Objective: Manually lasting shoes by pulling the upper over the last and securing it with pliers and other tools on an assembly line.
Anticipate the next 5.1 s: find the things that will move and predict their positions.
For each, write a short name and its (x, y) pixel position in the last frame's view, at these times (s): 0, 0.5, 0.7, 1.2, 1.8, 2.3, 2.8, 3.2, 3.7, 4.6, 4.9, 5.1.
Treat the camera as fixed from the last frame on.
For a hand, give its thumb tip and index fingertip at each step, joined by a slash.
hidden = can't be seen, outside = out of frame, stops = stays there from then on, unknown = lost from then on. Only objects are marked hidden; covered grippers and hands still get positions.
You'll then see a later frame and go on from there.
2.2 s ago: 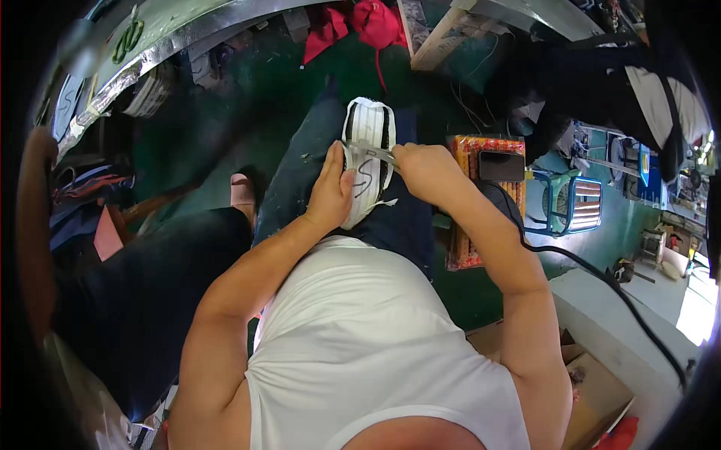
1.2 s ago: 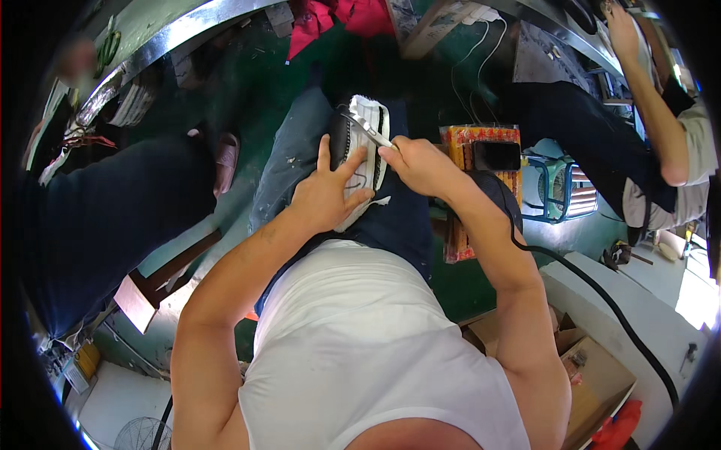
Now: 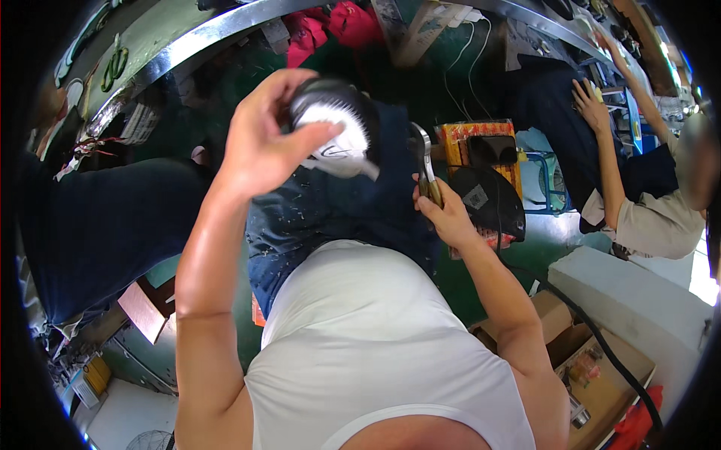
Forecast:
black shoe on last, white insole marked 5: (333, 126) (349, 177) (351, 177) (349, 180) (357, 179) (359, 173) (359, 173) (354, 174) stops
metal lasting pliers with yellowish handles: (426, 169) (381, 190) (376, 185) (373, 182) (392, 177) (375, 183) (406, 173) (375, 138) (367, 146) (368, 149) (397, 194) (371, 207)
left hand: (337, 122)/(320, 88) (329, 181)/(331, 164) (326, 176)/(326, 171) (323, 154)/(348, 150) (354, 162)/(341, 142) (352, 169)/(347, 135) (349, 165)/(357, 138) (348, 168)/(356, 141) (349, 167)/(328, 144) (358, 172)/(337, 145) (354, 161)/(344, 144) (360, 162)/(350, 143)
right hand: (418, 195)/(414, 187) (401, 220)/(397, 201) (395, 208)/(388, 177) (385, 201)/(396, 198) (397, 203)/(387, 201) (370, 199)/(364, 206) (411, 195)/(400, 201) (385, 141)/(393, 160) (377, 157)/(397, 165) (379, 161)/(398, 164) (407, 213)/(412, 216) (392, 224)/(385, 197)

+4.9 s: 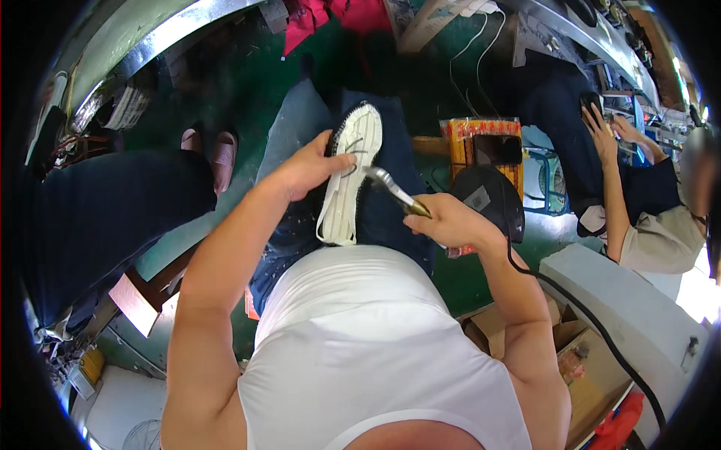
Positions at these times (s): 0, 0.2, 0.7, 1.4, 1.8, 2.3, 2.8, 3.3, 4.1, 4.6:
metal lasting pliers with yellowish handles: (399, 193) (371, 207) (356, 212) (386, 227) (376, 195) (519, 0) outside outside (375, 117) (354, 120)
left hand: (355, 156)/(345, 135) (362, 156)/(351, 134) (360, 157)/(349, 139) (348, 197)/(330, 160) (349, 199)/(328, 152) (341, 137)/(360, 140) (344, 149)/(349, 140) (348, 140)/(350, 129) (358, 147)/(347, 127) (356, 143)/(355, 137)
right hand: (408, 215)/(413, 216) (392, 225)/(386, 196) (391, 227)/(391, 219) (400, 237)/(410, 232) (375, 206)/(391, 204) (471, 7)/(471, 13) outside outside (367, 138)/(371, 126) (360, 140)/(365, 127)

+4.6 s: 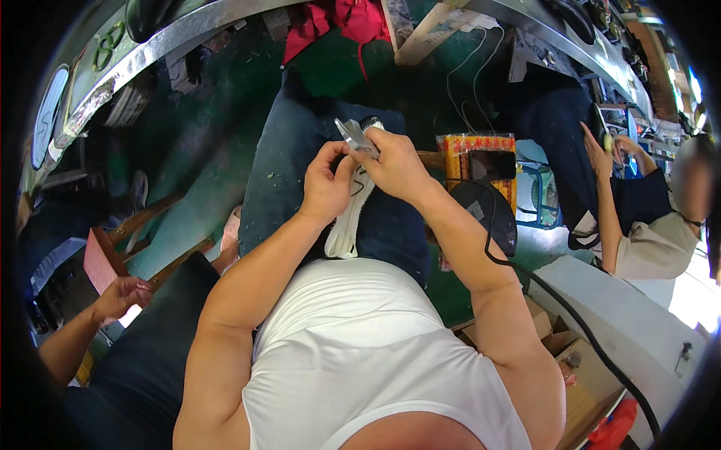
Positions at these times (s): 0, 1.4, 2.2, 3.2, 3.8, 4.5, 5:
black shoe on last, white insole marked 5: (353, 191) (351, 187) (309, 166) (335, 178) (305, 144) (327, 127) (333, 140)
metal lasting pliers with yellowish handles: (358, 138) (370, 139) (377, 234) stops
left hand: (356, 158)/(355, 152) (358, 178)/(339, 153) (251, 143)/(319, 137) (304, 167)/(342, 169) (269, 147)/(306, 129) (290, 105)/(321, 106) (336, 125)/(318, 126)
right hand: (359, 155)/(365, 143) (394, 187)/(404, 192) (358, 154)/(361, 129) (352, 159)/(337, 140) (343, 156)/(339, 123) (351, 105)/(330, 94) (346, 114)/(336, 114)

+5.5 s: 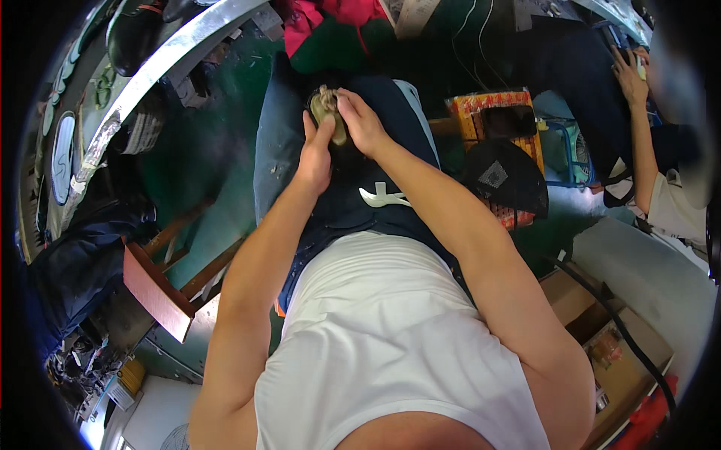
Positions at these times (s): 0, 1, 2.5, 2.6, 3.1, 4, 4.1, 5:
black shoe on last, white insole marked 5: (328, 118) (231, 68) hidden hidden hidden hidden hidden hidden
metal lasting pliers with yellowish handles: (386, 199) (409, 171) (451, 113) (457, 129) (435, 165) (389, 127) (391, 139) (391, 160)
black shoe on last, white insole marked 2: outside outside outside outside outside (335, 162) (337, 166) (354, 160)
blue denim lap cloth: (347, 169) (347, 169) (332, 158) (335, 169) (341, 179) stops
left hand: (327, 115)/(315, 108) (210, 123)/(236, 73) (256, 209)/(258, 225) (268, 247)/(262, 259) outside/(163, 0) (330, 122)/(307, 78) (332, 136)/(308, 82) (347, 124)/(336, 86)
right hand: (339, 99)/(337, 91) (418, 184)/(420, 171) (451, 127)/(461, 115) (464, 143)/(472, 128) (424, 161)/(429, 150) (374, 163)/(380, 132) (387, 165)/(381, 138) (390, 189)/(384, 184)

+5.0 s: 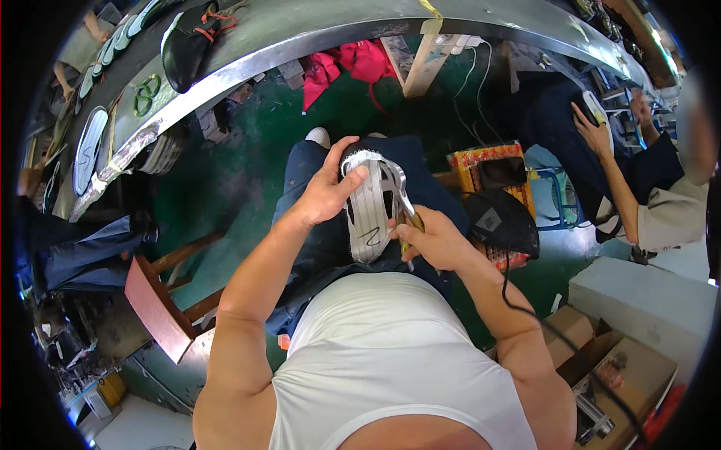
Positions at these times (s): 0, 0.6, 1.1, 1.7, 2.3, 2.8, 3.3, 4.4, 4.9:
metal lasting pliers with yellowish handles: (402, 202) (400, 189) (389, 181) (397, 154) (417, 201) (391, 215) (395, 202) (387, 176) (448, 182)
black shoe on last, white insole marked 2: (371, 202) (371, 202) (370, 202) (371, 197) (378, 203) (384, 203) (379, 195) (378, 196) (358, 171)
left hand: (367, 172)/(358, 140) (362, 166)/(359, 138) (358, 159)/(361, 139) (364, 177)/(361, 142) (362, 225)/(364, 181) (374, 240)/(348, 198) (348, 197)/(345, 186) (363, 224)/(341, 186) (367, 188)/(352, 127)
right hand: (399, 229)/(393, 226) (398, 206)/(395, 209) (400, 212)/(407, 204) (397, 178)/(406, 186) (403, 207)/(411, 199) (417, 224)/(411, 205) (404, 214)/(403, 197) (394, 188)/(404, 189) (437, 198)/(434, 195)

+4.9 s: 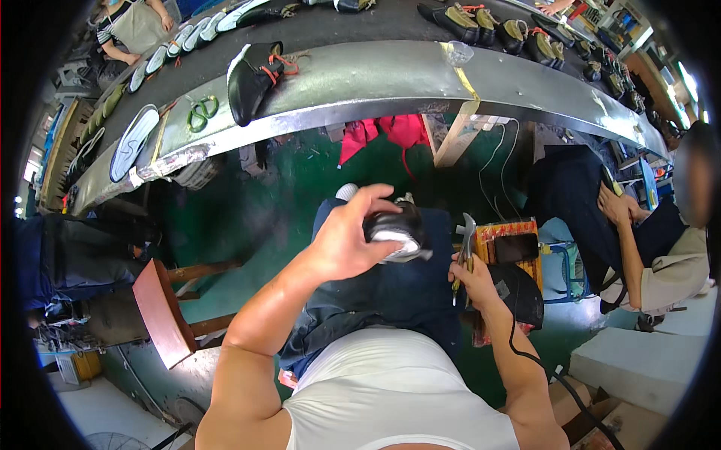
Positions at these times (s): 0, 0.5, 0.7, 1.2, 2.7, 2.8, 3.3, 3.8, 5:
metal lasting pliers with yellowish handles: (465, 250) (422, 268) (415, 274) (409, 269) (409, 229) (411, 231) (411, 257) (433, 273) (435, 268)
black shoe on last, white insole marked 2: (392, 229) (380, 254) (391, 261) (392, 263) (398, 259) (396, 260) (397, 264) (390, 256) (337, 71)
left hand: (396, 246)/(392, 191) (361, 253)/(364, 252) (369, 256)/(370, 256) (372, 251)/(385, 245) (393, 259)/(392, 230) (392, 260)/(383, 230) (390, 283)/(373, 248) (377, 276)/(373, 245) (343, 89)/(315, 78)
right hand: (454, 263)/(452, 261) (430, 291)/(433, 287) (426, 298)/(421, 282) (417, 287)/(426, 283) (415, 239)/(426, 253) (415, 240)/(428, 257) (415, 270)/(428, 273) (433, 280)/(430, 292) (437, 273)/(431, 287)

